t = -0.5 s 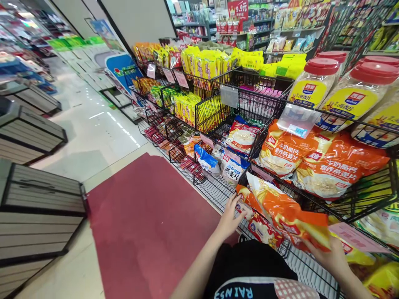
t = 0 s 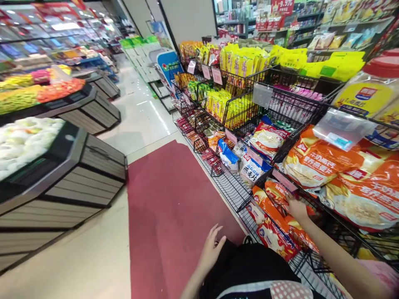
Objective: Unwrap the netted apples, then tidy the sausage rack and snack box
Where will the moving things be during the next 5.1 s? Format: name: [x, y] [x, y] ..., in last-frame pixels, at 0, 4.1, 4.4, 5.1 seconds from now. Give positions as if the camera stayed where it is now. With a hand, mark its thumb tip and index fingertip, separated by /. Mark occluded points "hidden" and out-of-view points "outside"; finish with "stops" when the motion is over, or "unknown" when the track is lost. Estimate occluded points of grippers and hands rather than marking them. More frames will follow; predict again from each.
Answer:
right hand: [291, 206]/[287, 198] [190, 116]/[196, 116] [183, 109]/[187, 110] [179, 104]/[181, 104]

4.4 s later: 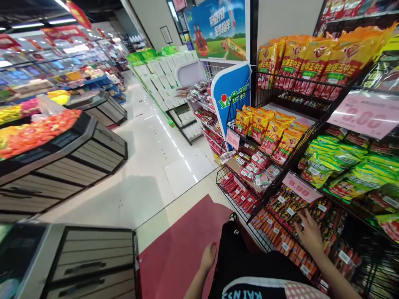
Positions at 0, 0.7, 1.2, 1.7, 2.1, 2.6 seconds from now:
left hand: [218, 246]/[220, 244] [242, 179]/[249, 174] [238, 174]/[245, 170] [239, 176]/[246, 171] stops
right hand: [295, 222]/[297, 214] [257, 182]/[257, 178] [266, 174]/[269, 175] [253, 192]/[251, 186] [256, 190]/[254, 180] [260, 190]/[259, 180]

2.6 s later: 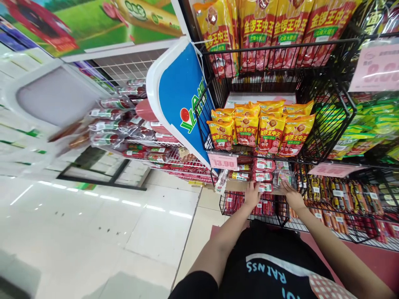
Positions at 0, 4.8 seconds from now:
right hand: [289, 194]/[279, 183] [167, 164]/[172, 159]

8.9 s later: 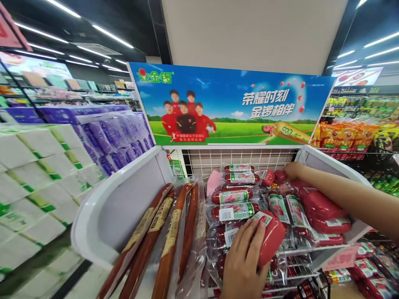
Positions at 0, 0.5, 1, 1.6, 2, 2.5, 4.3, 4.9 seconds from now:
thick red ham sausage: [268, 235] [270, 238] [273, 262] [294, 172] [288, 173] hidden [285, 177] [285, 177]
thick red ham sausage: [268, 178] [268, 178] [268, 178] [268, 178] [268, 178] [268, 180] [286, 166] [290, 167]
left hand: [260, 248]/[263, 225] [258, 250]/[263, 227] [258, 258]/[269, 248] [269, 254]/[260, 239] [269, 254]/[261, 238] [266, 248]/[261, 229] [264, 245]/[266, 233] [265, 272]/[276, 268]

